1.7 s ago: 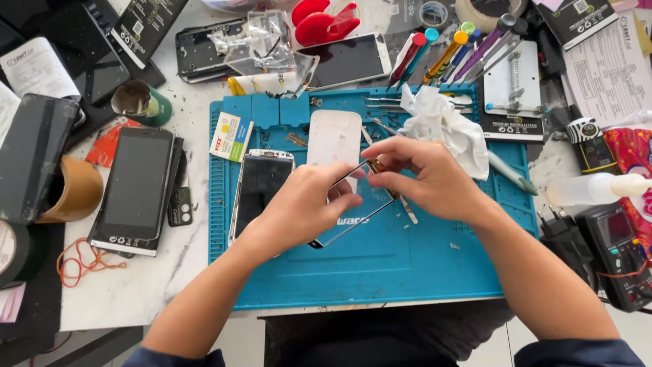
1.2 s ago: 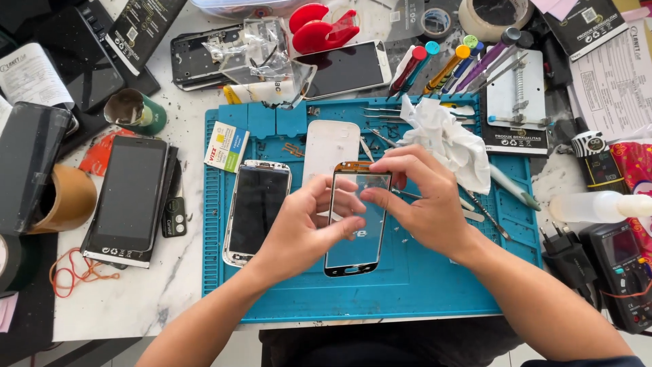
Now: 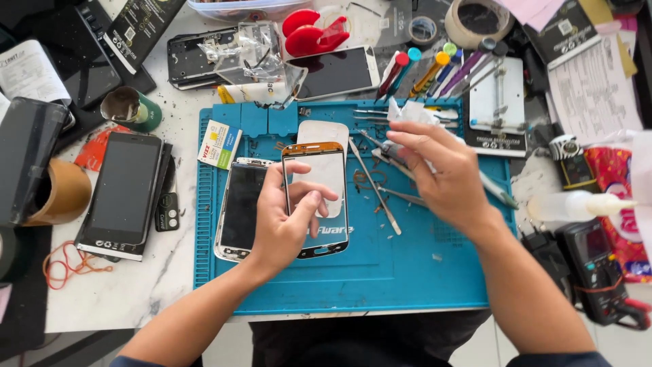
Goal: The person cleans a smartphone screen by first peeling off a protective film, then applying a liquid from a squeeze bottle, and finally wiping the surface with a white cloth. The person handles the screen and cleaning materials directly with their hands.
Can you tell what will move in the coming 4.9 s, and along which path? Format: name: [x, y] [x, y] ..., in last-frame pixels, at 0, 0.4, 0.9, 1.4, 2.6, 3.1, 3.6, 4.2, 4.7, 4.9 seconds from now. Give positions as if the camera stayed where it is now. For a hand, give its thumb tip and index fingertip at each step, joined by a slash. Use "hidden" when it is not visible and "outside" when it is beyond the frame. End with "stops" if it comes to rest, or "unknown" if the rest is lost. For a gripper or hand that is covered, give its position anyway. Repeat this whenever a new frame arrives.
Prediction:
clear phone screen glass with black border and orange flex strip: [316, 201] [319, 214] [343, 249] [347, 251] stops
small thin metal blade tool: [403, 196] [395, 195] [401, 182] [390, 188] [380, 184] [382, 188] [385, 195] [379, 193] [375, 192] [373, 193]
left hand: [313, 194]/[307, 171] [319, 205]/[312, 185] [340, 243]/[349, 210] [345, 243]/[346, 210] [359, 194]/[372, 172] [372, 199]/[377, 174] [376, 204]/[379, 191] [362, 193]/[368, 194] [353, 187]/[364, 193] [351, 187]/[360, 194]
right hand: [395, 147]/[386, 135] [389, 199]/[388, 189] [392, 182]/[387, 186] [385, 186]/[376, 187] [382, 180]/[372, 187] [381, 196]/[370, 202] [377, 202]/[375, 206] [370, 200]/[363, 200] [368, 199]/[358, 194] [366, 198]/[356, 194]

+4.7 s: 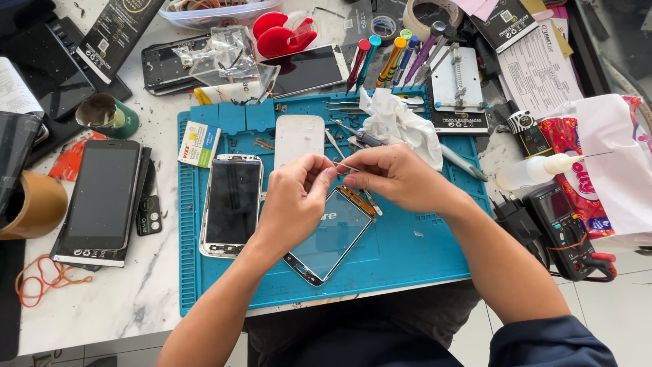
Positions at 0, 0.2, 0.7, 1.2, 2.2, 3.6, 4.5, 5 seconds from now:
left hand: [330, 169]/[340, 174] [327, 168]/[337, 175] [321, 165]/[330, 172] [339, 171]/[344, 176] [336, 172]/[342, 163] [332, 164]/[334, 158] [340, 173]/[335, 162] [340, 172]/[339, 160]
right hand: [345, 179]/[335, 176] [343, 179]/[333, 176] [341, 176]/[331, 170] [341, 185]/[341, 159] [351, 157]/[344, 159] [348, 167]/[342, 168] [336, 176]/[333, 165] [341, 166]/[339, 166]

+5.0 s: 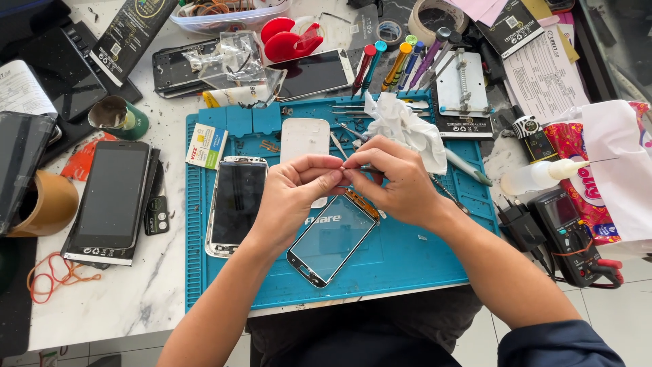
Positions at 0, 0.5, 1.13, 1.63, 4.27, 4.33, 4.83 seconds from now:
small thin metal blade tool: [360, 169] [357, 173] [357, 179] [359, 184] [363, 187] [362, 189] [374, 174]
left hand: [345, 174]/[345, 162] [341, 175]/[337, 160] [344, 181]/[337, 165] [3, 13]/[38, 41] unknown
right hand: [346, 168]/[344, 167] [348, 171]/[345, 170] [348, 176]/[351, 176] [349, 182]/[353, 180] [357, 187]/[359, 184] [356, 187]/[359, 185] [367, 172]/[362, 177]

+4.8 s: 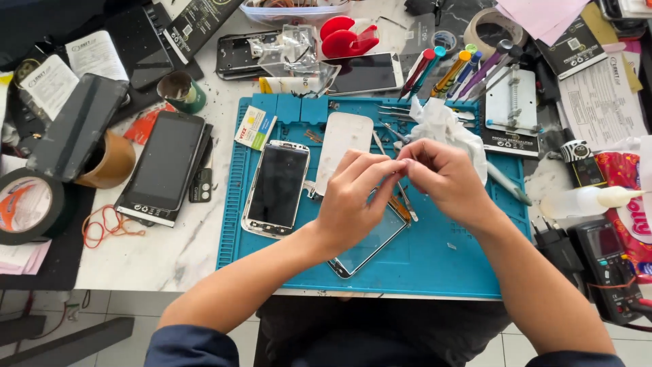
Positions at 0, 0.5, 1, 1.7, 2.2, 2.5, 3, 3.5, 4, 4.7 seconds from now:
small thin metal blade tool: [412, 163] [394, 172] [400, 180] [403, 183] [397, 171] [398, 173] [397, 173] [393, 180] stops
left hand: [397, 173]/[406, 163] [381, 177]/[382, 167] [386, 184]/[381, 173] [385, 189]/[391, 191] [360, 173]/[377, 173] [371, 175]/[376, 165] [371, 173]/[375, 168] [378, 180]/[378, 147] [376, 181]/[372, 152] [377, 180]/[375, 162]
right hand: [404, 162]/[398, 166] [390, 174]/[384, 177] [390, 178]/[389, 178] [392, 176]/[392, 179] [391, 168]/[394, 173] [392, 166]/[386, 166] [389, 168]/[386, 168] [383, 173]/[377, 172] [387, 178]/[383, 178] [389, 173]/[385, 175]

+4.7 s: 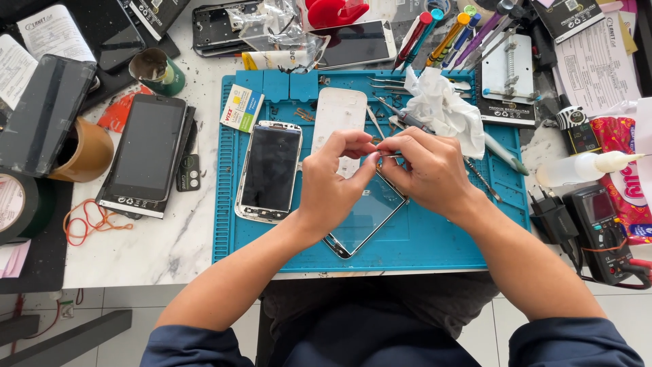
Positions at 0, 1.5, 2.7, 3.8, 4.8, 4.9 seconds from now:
left hand: [376, 156]/[373, 136] [373, 159]/[357, 160] [361, 152]/[358, 155] [380, 155]/[385, 144] [377, 156]/[383, 154] [379, 157]/[384, 155]

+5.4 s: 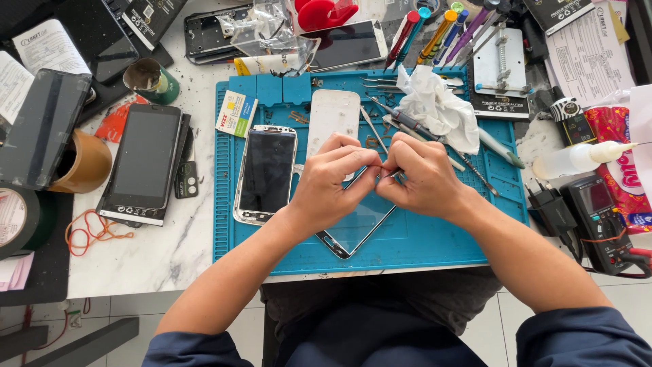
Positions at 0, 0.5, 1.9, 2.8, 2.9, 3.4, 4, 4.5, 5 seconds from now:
small thin metal blade tool: [390, 173] [392, 166] [382, 172] [383, 177] [383, 177] [383, 171] [387, 170] [388, 147] [381, 155]
left hand: [377, 168]/[384, 165] [376, 161]/[380, 159] [371, 173]/[367, 168] [367, 171]/[348, 173] [368, 172]/[348, 174] [372, 169]/[367, 166] [375, 169]/[377, 166] [352, 160]/[358, 166] [365, 159]/[368, 162]
right hand: [387, 164]/[391, 172] [385, 159]/[387, 167] [375, 168]/[375, 172] [371, 172]/[375, 172] [370, 173]/[375, 172] [377, 167]/[376, 169] [380, 167]/[376, 170] [378, 148]/[377, 150] [375, 154]/[371, 151]

